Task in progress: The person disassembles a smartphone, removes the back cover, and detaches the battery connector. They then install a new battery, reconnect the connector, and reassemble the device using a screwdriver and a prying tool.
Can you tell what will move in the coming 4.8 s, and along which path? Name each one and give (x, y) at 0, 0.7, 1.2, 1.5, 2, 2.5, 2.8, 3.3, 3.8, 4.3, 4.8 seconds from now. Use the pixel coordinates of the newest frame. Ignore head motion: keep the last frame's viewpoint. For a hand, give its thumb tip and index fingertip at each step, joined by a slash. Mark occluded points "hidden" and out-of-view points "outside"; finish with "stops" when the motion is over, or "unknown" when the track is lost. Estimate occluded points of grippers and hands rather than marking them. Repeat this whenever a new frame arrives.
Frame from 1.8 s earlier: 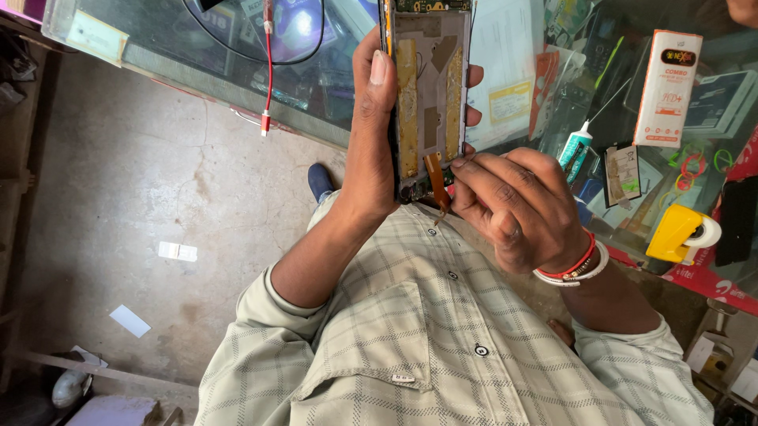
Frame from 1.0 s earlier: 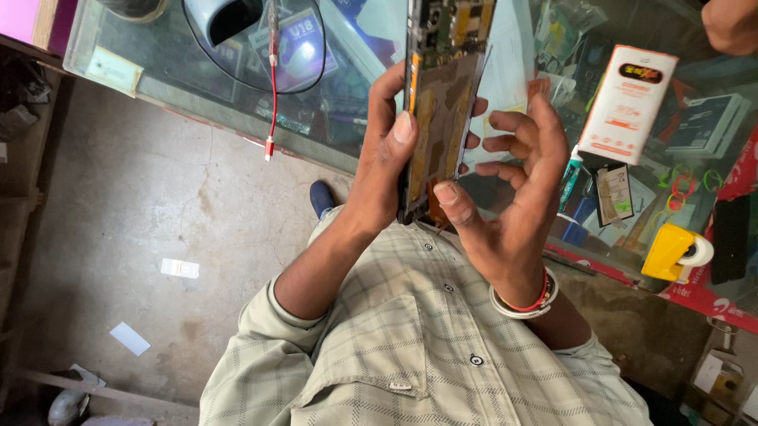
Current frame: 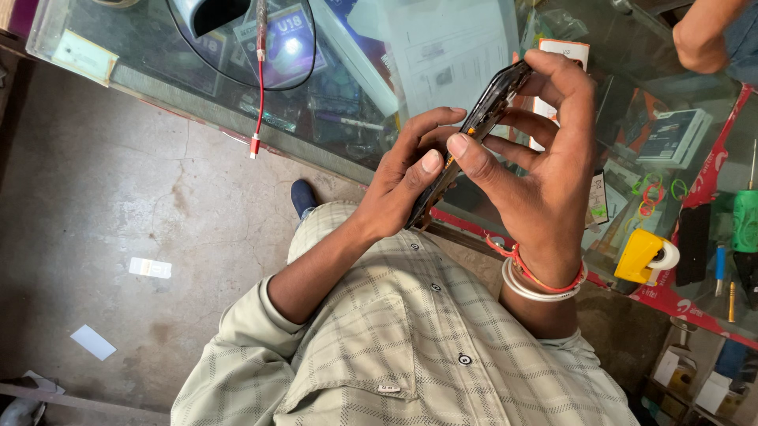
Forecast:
opened smartphone with loose screen: (468, 140) (470, 146) (512, 178) (526, 201) (514, 149) (555, 212) (553, 231) (550, 230) (428, 121) (409, 100) (412, 101)
left hand: (433, 159)/(454, 115) (434, 170)/(448, 112) (441, 208)/(445, 115) (479, 271)/(438, 118) (450, 254)/(373, 77) (468, 297)/(406, 97) (469, 309)/(402, 113) (463, 317)/(393, 114) (405, 240)/(402, 92) (386, 158)/(401, 91) (353, 148)/(406, 81)
right hand: (458, 144)/(536, 58) (462, 156)/(532, 71) (512, 209)/(606, 131) (537, 231)/(627, 144) (451, 249)/(493, 186) (437, 242)/(486, 175) (485, 148)/(549, 48) (463, 231)/(498, 160) (477, 261)/(496, 196) (402, 236)/(478, 149) (401, 226)/(477, 147)

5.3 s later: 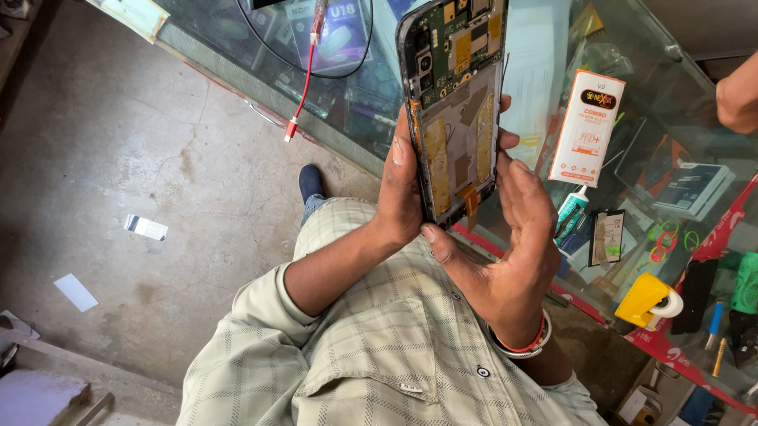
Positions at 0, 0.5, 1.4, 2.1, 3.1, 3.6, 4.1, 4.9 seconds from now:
opened smartphone with loose screen: (455, 111) (430, 104) (430, 111) (452, 112) (444, 229) (462, 247) (454, 250) (448, 223)
left hand: (393, 149)/(454, 87) (356, 109)/(465, 72) (351, 103)/(470, 86) (379, 106)/(474, 86) (325, 195)/(400, 226) (430, 260)/(439, 238) (426, 259)/(434, 242) (431, 239)/(425, 215)
right hand: (430, 231)/(521, 165) (492, 222)/(544, 155) (503, 204)/(497, 179) (502, 204)/(493, 170) (504, 179)/(507, 143) (490, 281)/(494, 242) (482, 277)/(485, 248) (473, 213)/(487, 170)

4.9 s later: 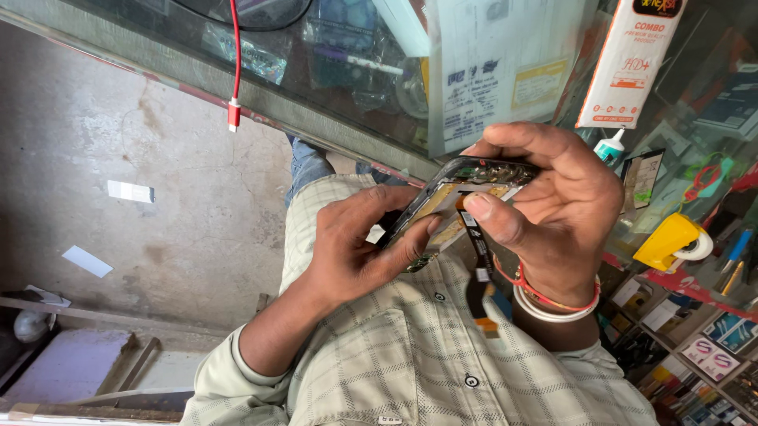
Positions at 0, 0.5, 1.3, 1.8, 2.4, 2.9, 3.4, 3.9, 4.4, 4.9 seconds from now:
opened smartphone with loose screen: (450, 207) (451, 204) (441, 198) (461, 214) (456, 214) (458, 214) (475, 217) (474, 218) (469, 217) (465, 217)
left hand: (431, 224)/(422, 196) (434, 233)/(427, 203) (432, 219)/(427, 190) (432, 242)/(433, 209) (437, 238)/(435, 205) (432, 239)/(434, 202) (433, 245)/(438, 214) (432, 246)/(436, 215) (430, 246)/(441, 212) (428, 244)/(439, 207)
right hand: (482, 198)/(501, 136) (489, 190)/(529, 154) (473, 181)/(499, 170) (504, 209)/(545, 138) (508, 213)/(538, 182) (501, 217)/(527, 193) (516, 225)/(568, 151) (513, 222)/(560, 151) (519, 211)/(579, 158) (516, 205)/(588, 136)

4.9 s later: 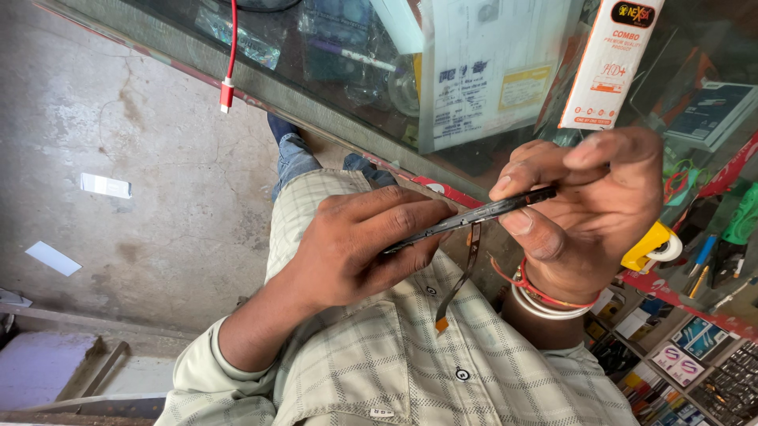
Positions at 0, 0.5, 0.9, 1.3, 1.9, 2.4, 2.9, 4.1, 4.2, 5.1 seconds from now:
opened smartphone with loose screen: (469, 219) (403, 215) (438, 88) (470, 144) (466, 151) (460, 149) (467, 150) (468, 153) stops
left hand: (431, 245)/(444, 208) (415, 195)/(450, 137) (422, 134)/(423, 70) (446, 165)/(461, 110) (452, 170)/(458, 108) (447, 158)/(437, 74) (451, 161)/(438, 73) (456, 187)/(445, 80) (458, 189)/(443, 81) (459, 187)/(448, 91)
right hand: (520, 208)/(591, 145) (505, 178)/(512, 121) (464, 193)/(500, 121) (484, 155)/(533, 94) (508, 132)/(542, 82) (509, 135)/(538, 77) (513, 138)/(548, 82) (505, 149)/(536, 90) (506, 151)/(534, 94) (505, 156)/(509, 115)

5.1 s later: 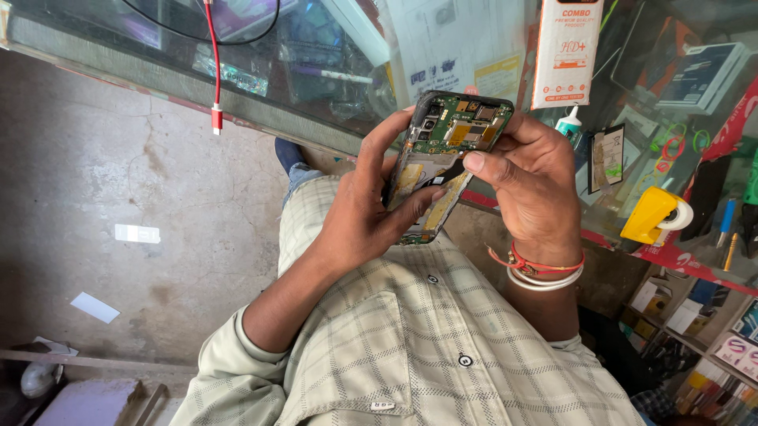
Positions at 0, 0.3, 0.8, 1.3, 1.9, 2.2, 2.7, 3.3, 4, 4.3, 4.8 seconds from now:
opened smartphone with loose screen: (441, 163) (442, 163) (438, 162) (429, 161) (425, 172) (426, 180) (424, 167) (451, 139) (450, 141) (450, 133) (445, 125)
phone battery: (606, 157) (606, 157) (606, 157) (606, 157) (606, 157) (606, 157) (606, 157) (597, 177) (605, 180) (630, 182) (453, 196)
left hand: (435, 195)/(405, 108) (435, 196)/(404, 110) (434, 187)/(400, 117) (445, 171)/(405, 127) (446, 173)/(416, 111) (445, 174)/(437, 118) (440, 164)/(437, 135) (469, 124)/(462, 96) (464, 125)/(460, 96) (468, 118)/(465, 89) (465, 111)/(459, 82)
right hand: (474, 159)/(472, 120) (475, 157)/(478, 131) (485, 147)/(487, 112) (474, 147)/(481, 115) (466, 155)/(472, 120) (464, 146)/(470, 100) (487, 151)/(513, 87) (583, 184)/(628, 172) (586, 187)/(609, 179) (642, 186)/(641, 183) (482, 198)/(490, 167)

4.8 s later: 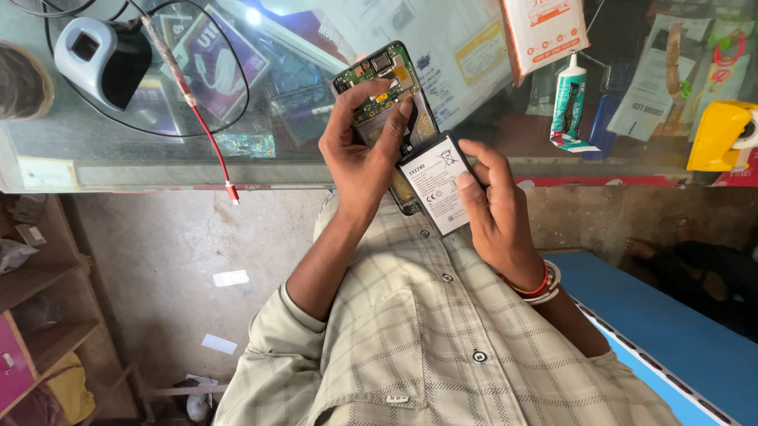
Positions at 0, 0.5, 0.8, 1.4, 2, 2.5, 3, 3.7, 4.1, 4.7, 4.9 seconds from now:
opened smartphone with loose screen: (391, 128) (376, 121) (375, 120) (376, 125) (377, 131) (384, 131) (399, 142) (390, 150) (388, 154) (384, 167) (380, 170)
phone battery: (444, 185) (434, 171) (430, 176) (405, 160) (394, 153) (398, 151) (411, 162) (406, 169) (404, 172) (402, 180) (399, 185)
left hand: (403, 109)/(387, 87) (386, 99)/(368, 80) (384, 98)/(365, 81) (381, 101)/(361, 84) (385, 114)/(364, 93) (390, 113)/(365, 90) (404, 133)/(329, 74) (367, 145)/(362, 118) (368, 148)/(360, 121) (359, 161)/(346, 133) (358, 174)/(345, 143)
right hand: (465, 177)/(466, 145) (427, 222)/(453, 164) (423, 226)/(453, 177) (403, 214)/(429, 164) (394, 215)/(418, 156) (440, 178)/(457, 116) (422, 189)/(421, 155) (415, 194)/(414, 162) (415, 197)/(414, 162) (411, 206)/(405, 170) (412, 207)/(405, 172)

